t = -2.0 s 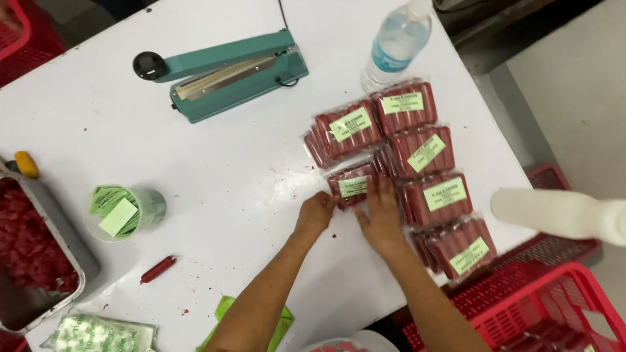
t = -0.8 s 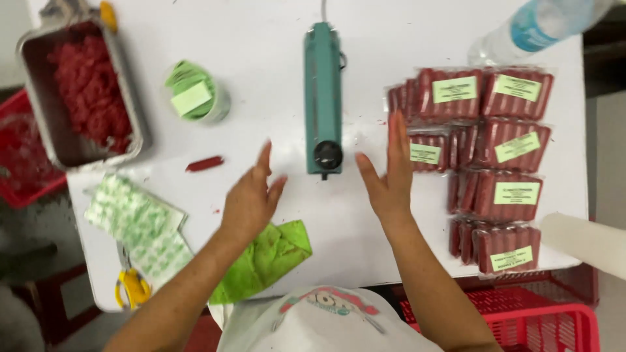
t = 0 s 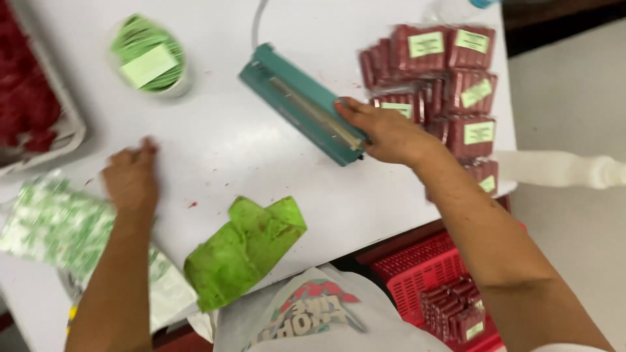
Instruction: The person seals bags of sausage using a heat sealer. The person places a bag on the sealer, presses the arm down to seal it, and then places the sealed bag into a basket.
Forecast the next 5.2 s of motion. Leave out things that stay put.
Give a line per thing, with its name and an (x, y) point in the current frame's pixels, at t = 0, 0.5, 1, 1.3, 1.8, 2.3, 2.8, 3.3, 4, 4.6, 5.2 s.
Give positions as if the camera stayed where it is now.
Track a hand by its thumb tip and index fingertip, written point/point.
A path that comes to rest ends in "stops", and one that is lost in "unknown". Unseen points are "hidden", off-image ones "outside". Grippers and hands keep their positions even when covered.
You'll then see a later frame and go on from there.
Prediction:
sausage bag with pale green label: (395, 108) (385, 110) (392, 172) (364, 211) (320, 141) (298, 130) (297, 127) (298, 127) (299, 126) (300, 135) (275, 185)
left hand: (152, 157)/(146, 141) (309, 218)/(313, 212) (386, 171)/(369, 159) (353, 188)/(362, 187) (317, 125)/(309, 127) (288, 129)/(282, 128) (288, 128)/(285, 125) (287, 127)/(283, 123) (285, 128)/(287, 122) (303, 133)/(294, 118) (263, 174)/(272, 151)
right hand: (372, 145)/(336, 105) (391, 121)/(385, 93) (389, 173)/(404, 163) (379, 191)/(380, 185) (401, 108)/(406, 75) (365, 118)/(356, 79) (362, 121)/(347, 90) (366, 120)/(349, 89) (366, 124)/(347, 91) (360, 100)/(370, 67) (325, 211)/(322, 179)

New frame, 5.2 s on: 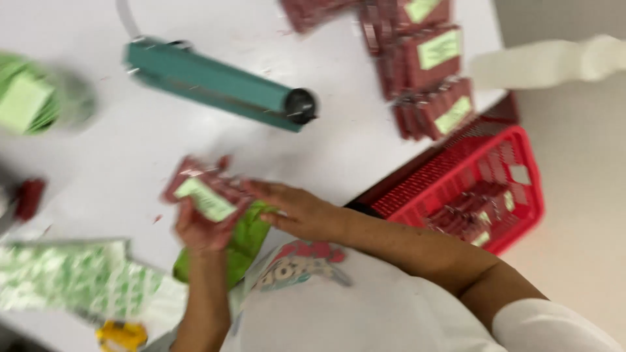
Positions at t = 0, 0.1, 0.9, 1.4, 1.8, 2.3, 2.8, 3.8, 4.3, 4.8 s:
teal heat sealer: (217, 84) (217, 84) (217, 84) (217, 84) (199, 80) (208, 83) (206, 79) (220, 84) stops
sausage bag with pale green label: (207, 198) (176, 183) (142, 167) stops
sausage bag with pale green label: (447, 109) (447, 109) (411, 143) (274, 175) (220, 115) (217, 117) (219, 118) (214, 115) (214, 184) (133, 195)
left hand: (182, 198)/(193, 162) (160, 182)/(167, 166) (380, 188)/(383, 165) (271, 178)/(261, 157) (211, 123)/(208, 111) (209, 121)/(200, 112) (209, 125)/(202, 117) (205, 128)/(200, 117) (200, 196)/(205, 169) (119, 187)/(88, 196)
right hand: (260, 217)/(244, 186) (318, 204)/(302, 192) (412, 152)/(431, 135) (315, 116)/(313, 79) (239, 92)/(235, 84) (274, 87)/(273, 94) (272, 84)/(270, 93) (273, 88)/(271, 95) (219, 186)/(205, 142) (339, 204)/(330, 192)

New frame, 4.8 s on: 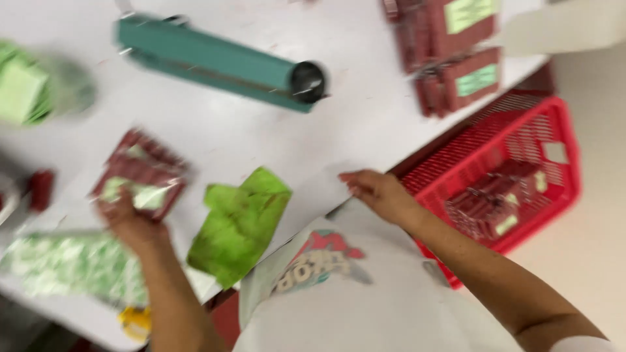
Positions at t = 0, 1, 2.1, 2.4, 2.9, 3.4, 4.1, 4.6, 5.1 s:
teal heat sealer: (217, 64) (217, 64) (200, 60) (200, 55) (199, 53) (199, 54) (213, 63) stops
sausage bag with pale green label: (139, 186) (137, 162) stops
sausage bag with blue-green label: (472, 79) (317, 168) (221, 102) (221, 101) (219, 103) (218, 100) (215, 169) (126, 201) (119, 173)
left hand: (124, 179)/(94, 189) (308, 167)/(301, 148) (190, 99)/(192, 90) (187, 98)/(195, 86) (187, 110)/(194, 92) (189, 120)/(199, 103) (203, 174)/(197, 149) (116, 193)/(81, 201) (180, 167)/(148, 172)
right hand: (351, 191)/(342, 178) (433, 129)/(461, 94) (276, 66)/(275, 74) (277, 66)/(277, 76) (278, 68)/(278, 80) (278, 67)/(276, 79) (206, 167)/(187, 110) (356, 190)/(347, 174) (454, 84)/(501, 45)

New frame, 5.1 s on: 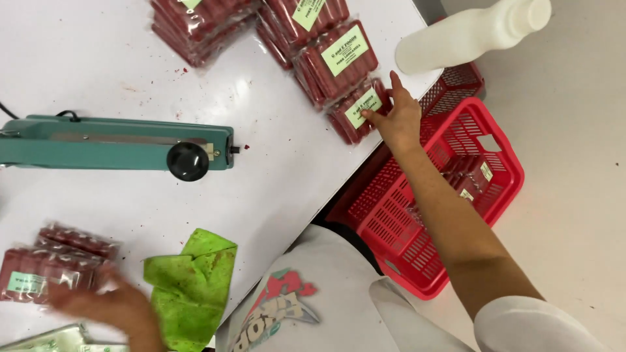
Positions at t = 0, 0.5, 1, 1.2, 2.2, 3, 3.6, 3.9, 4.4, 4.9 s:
teal heat sealer: (115, 144) (115, 144) (104, 144) (95, 147) (111, 144) (107, 146) (117, 149) stops
sausage bag with pale green label: (362, 109) (279, 204) (183, 194) (135, 176) (138, 180) (136, 177) (135, 265) (72, 321) (30, 283) (26, 282)
sausage bag with pale green label: hidden (364, 107) (364, 107) (364, 107) (364, 107) (364, 107) (364, 107) (364, 107) (366, 105) (331, 186)
left hand: (108, 254)/(72, 269) (260, 205)/(272, 185) (161, 193)/(159, 177) (109, 186)/(114, 174) (108, 191)/(112, 174) (105, 203)/(123, 175) (113, 278)/(113, 255) (39, 351)/(57, 316) (25, 290)/outside (300, 212)/(301, 186)
right hand: (364, 114)/(394, 74) (307, 222)/(306, 186) (142, 177)/(134, 166) (114, 169)/(123, 155) (176, 142)/(174, 147) (168, 145)/(168, 148) (114, 296)/(71, 262) (182, 328)/(150, 313) (367, 112)/(401, 76) (330, 187)/(345, 165)

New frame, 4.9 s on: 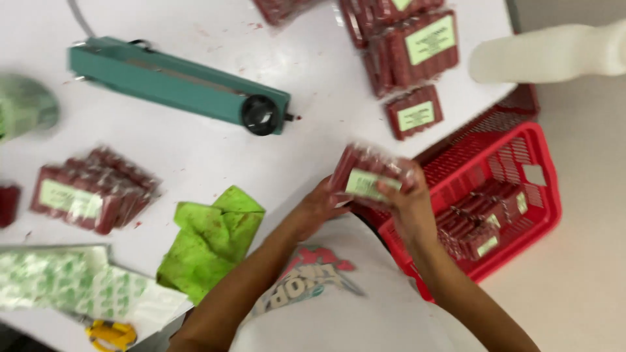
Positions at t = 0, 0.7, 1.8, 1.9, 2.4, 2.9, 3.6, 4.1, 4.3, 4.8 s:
teal heat sealer: (181, 85) (155, 86) (188, 91) (186, 92) (185, 92) (213, 98) (196, 88) stops
sausage bag with pale green label: (372, 180) (225, 157) (177, 123) (177, 121) (175, 122) (169, 124) (152, 230) (35, 229) (60, 219) (120, 242)
left hand: (337, 198)/(342, 172) (215, 150)/(208, 135) (160, 133)/(157, 125) (161, 134)/(156, 123) (155, 137)/(163, 122) (150, 141)/(168, 124) (149, 229)/(164, 210) (24, 219)/(14, 231) (52, 218)/(39, 206) (107, 234)/(112, 189)
right hand: (376, 181)/(395, 163) (180, 124)/(180, 102) (236, 95)/(235, 102) (237, 95)/(237, 103) (235, 97)/(236, 104) (232, 99)/(233, 106) (151, 246)/(127, 192) (261, 243)/(250, 230) (158, 206)/(169, 155) (114, 227)/(152, 164)

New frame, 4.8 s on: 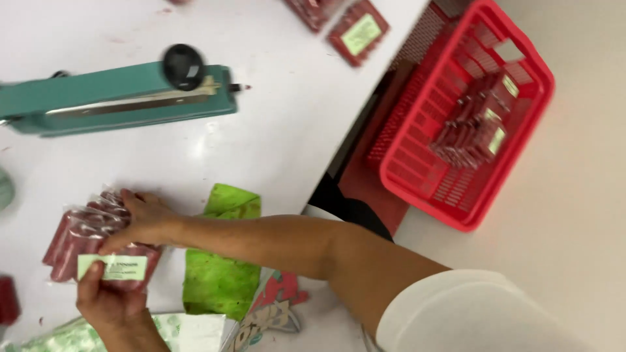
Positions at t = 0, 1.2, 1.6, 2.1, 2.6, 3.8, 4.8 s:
teal heat sealer: (117, 100) (117, 100) (117, 100) (117, 100) (117, 100) (103, 98) (24, 99)
sausage bag with pale green label: (110, 259) (489, 143) (478, 148) (482, 149) (511, 129) hidden hidden
sausage bag with pale green label: (358, 32) (358, 32) (358, 32) (358, 32) (358, 32) (229, 155) (219, 210)
left hand: (101, 264)/(94, 225) (460, 156)/(469, 135) (472, 159)/(433, 151) (425, 175)/(421, 158) (337, 178)/(333, 163) (215, 149)/(211, 139) (189, 222)/(179, 197)
right hand: (101, 251)/(125, 190) (482, 163)/(472, 157) (481, 161)/(464, 157) (487, 161)/(470, 159) (417, 86)/(417, 72) (157, 81)/(133, 73) (165, 147)/(110, 112)

